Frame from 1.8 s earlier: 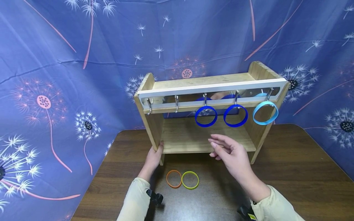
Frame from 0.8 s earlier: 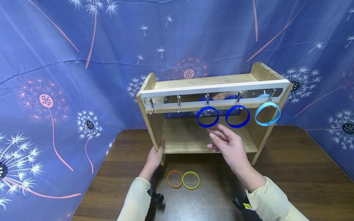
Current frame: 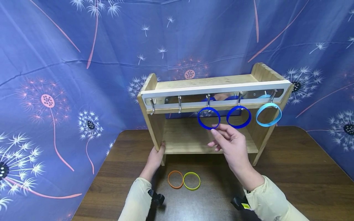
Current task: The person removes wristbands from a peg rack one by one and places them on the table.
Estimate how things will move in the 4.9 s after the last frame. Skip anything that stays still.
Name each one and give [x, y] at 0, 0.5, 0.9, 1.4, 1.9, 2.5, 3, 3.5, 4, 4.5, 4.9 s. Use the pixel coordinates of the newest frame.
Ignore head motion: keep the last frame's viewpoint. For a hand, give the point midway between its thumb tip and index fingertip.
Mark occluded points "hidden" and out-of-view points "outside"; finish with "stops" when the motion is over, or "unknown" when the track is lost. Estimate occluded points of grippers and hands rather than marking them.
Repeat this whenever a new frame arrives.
dark blue wristband: [209, 118] [209, 119] [210, 119] [211, 120] [211, 122] [211, 129] [214, 135] [213, 142] [214, 147] [216, 154] [215, 158]
right hand: [216, 130] [218, 129] [220, 129] [222, 128] [222, 130] [224, 136] [227, 142] [225, 149] [226, 154] [227, 160] [227, 164]

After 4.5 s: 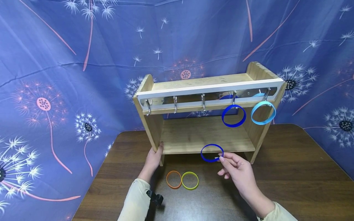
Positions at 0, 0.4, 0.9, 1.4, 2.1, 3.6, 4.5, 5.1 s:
dark blue wristband: [212, 153] [212, 157] [212, 161] [210, 165] [208, 171] [207, 179] stops
right hand: [224, 159] [224, 163] [223, 166] [222, 169] [219, 175] [219, 182] [225, 173] [229, 161]

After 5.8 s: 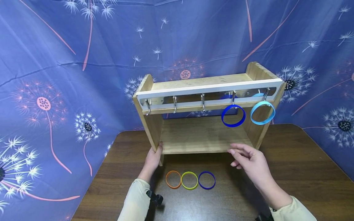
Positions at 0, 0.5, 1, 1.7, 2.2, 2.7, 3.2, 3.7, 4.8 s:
right hand: [235, 150] [238, 143] [241, 138] [242, 131] [243, 127] [244, 127] [246, 127] [250, 127] [251, 129]

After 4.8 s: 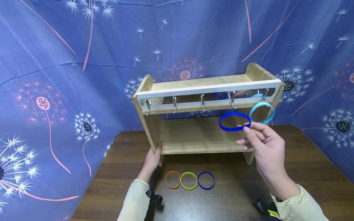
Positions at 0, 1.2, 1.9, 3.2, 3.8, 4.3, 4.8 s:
dark blue wristband: [235, 122] [232, 133] [230, 140] [230, 152] [232, 159] [231, 163] [227, 169]
right hand: [250, 129] [248, 140] [246, 147] [245, 158] [247, 165] [244, 168] [242, 173]

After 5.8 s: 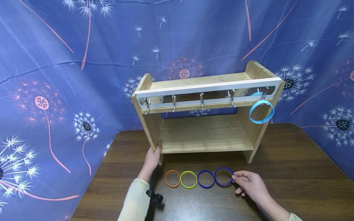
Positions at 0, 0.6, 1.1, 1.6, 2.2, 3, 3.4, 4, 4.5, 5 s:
right hand: [237, 178] [236, 180] [236, 182] [239, 181] [245, 169] [252, 156] [255, 147] [263, 134] [267, 128] [268, 126]

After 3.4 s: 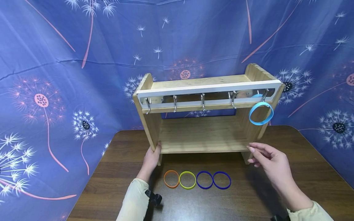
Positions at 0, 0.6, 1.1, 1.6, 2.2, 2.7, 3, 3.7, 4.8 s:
light blue wristband: [261, 114] [261, 114] [261, 114] [261, 114] [262, 115] [263, 115] [264, 115] [266, 116] [256, 134]
right hand: [254, 148] [263, 136] [266, 129] [268, 127] [269, 127] [274, 126] [276, 126] [278, 128] [272, 140]

